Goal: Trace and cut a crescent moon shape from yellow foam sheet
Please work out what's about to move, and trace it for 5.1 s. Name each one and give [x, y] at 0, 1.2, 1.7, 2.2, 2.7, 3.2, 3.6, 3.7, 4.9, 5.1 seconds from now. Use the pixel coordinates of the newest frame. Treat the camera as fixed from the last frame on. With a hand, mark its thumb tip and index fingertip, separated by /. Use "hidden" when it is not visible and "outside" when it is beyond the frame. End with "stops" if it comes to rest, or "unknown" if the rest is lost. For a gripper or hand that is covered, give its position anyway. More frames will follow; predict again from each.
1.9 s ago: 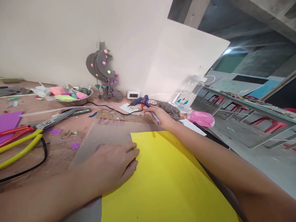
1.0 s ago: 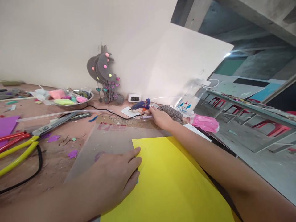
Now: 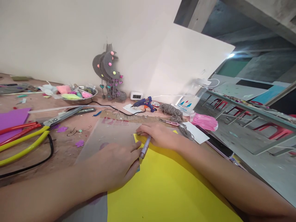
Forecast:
purple mechanical pencil: [146, 147] [147, 145] [144, 152] [144, 151] [154, 122] [165, 120] [164, 124] [161, 123] [155, 126] [155, 126]
right hand: [147, 136]/[138, 136] [146, 135]/[138, 134] [144, 137]/[136, 138] [146, 135]/[138, 136] [151, 121]/[145, 119] [150, 111]/[142, 121] [141, 126]/[146, 126] [139, 126]/[145, 126] [138, 127]/[144, 129] [139, 127]/[145, 129]

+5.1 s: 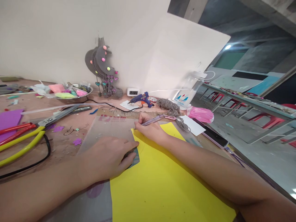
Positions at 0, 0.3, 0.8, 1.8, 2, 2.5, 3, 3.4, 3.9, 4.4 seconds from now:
purple mechanical pencil: [152, 121] [156, 119] [156, 118] [160, 119] [155, 121] [151, 123] [152, 122] [155, 121] [154, 121] [156, 121]
right hand: [136, 123]/[142, 124] [140, 122]/[145, 123] [140, 122]/[146, 123] [144, 120]/[150, 122] [137, 122]/[144, 124] [133, 125]/[140, 126] [134, 124]/[141, 125] [137, 122]/[144, 124] [138, 122]/[144, 124] [146, 114]/[143, 114]

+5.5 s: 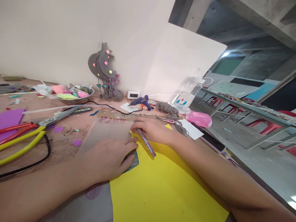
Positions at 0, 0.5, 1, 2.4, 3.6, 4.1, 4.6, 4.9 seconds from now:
purple mechanical pencil: [146, 142] [146, 142] [149, 139] [152, 125] [150, 126] [150, 125] [150, 126] [152, 124]
right hand: [139, 129]/[133, 131] [140, 129]/[134, 131] [142, 129]/[137, 132] [135, 125]/[141, 126] [135, 126]/[142, 127] [136, 125]/[142, 127] [136, 125]/[141, 127] [139, 124]/[144, 126]

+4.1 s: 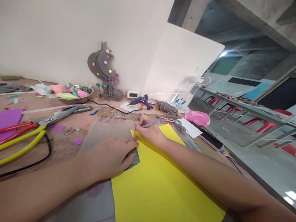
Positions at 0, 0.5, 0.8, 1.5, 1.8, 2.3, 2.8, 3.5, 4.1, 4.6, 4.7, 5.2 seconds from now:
purple mechanical pencil: [150, 124] [150, 125] [152, 123] [154, 123] [152, 123] [155, 123] [157, 122] [157, 120] [159, 120] [148, 122] [153, 124] [156, 137]
right hand: [136, 124]/[142, 126] [136, 124]/[141, 126] [139, 123]/[144, 125] [141, 123]/[146, 125] [138, 124]/[144, 125] [144, 125]/[148, 125] [144, 124]/[149, 124] [143, 123]/[149, 124] [144, 119]/[147, 121] [139, 120]/[140, 117] [141, 122]/[141, 118] [146, 128]/[141, 129]

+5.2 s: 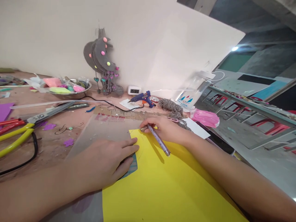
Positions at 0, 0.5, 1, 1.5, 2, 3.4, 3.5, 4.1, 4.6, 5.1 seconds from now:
purple mechanical pencil: [158, 139] [150, 139] [150, 140] [142, 145] [146, 143] [151, 121] stops
right hand: [147, 128]/[141, 129] [145, 125]/[139, 126] [139, 128]/[133, 130] [137, 130]/[130, 132] [138, 130]/[131, 133] [129, 123]/[138, 125] [130, 123]/[140, 125] [129, 124]/[139, 125] [132, 124]/[140, 125] [132, 124]/[140, 125]

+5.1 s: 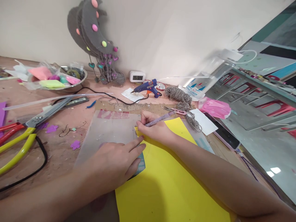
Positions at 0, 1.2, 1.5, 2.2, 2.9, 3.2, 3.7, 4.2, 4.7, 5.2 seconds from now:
purple mechanical pencil: [157, 120] [162, 133] [165, 135] [163, 136] [178, 113] [179, 142] [173, 149] [172, 151] [173, 148] [164, 125]
left hand: [136, 159]/[143, 147] [148, 166]/[142, 159] [146, 161]/[145, 157] [146, 159]/[143, 159] [137, 154]/[142, 149] [137, 153]/[141, 151] [137, 153]/[140, 150] [138, 153]/[140, 152] [137, 153]/[141, 150] [134, 155]/[140, 149]
right hand: [138, 123]/[146, 124] [178, 97]/[177, 118] [182, 100]/[185, 119] [178, 100]/[182, 120] [199, 89]/[162, 109] [155, 136]/[155, 140] [148, 150]/[160, 152] [147, 151]/[159, 153] [148, 147]/[159, 150] [142, 123]/[150, 125]

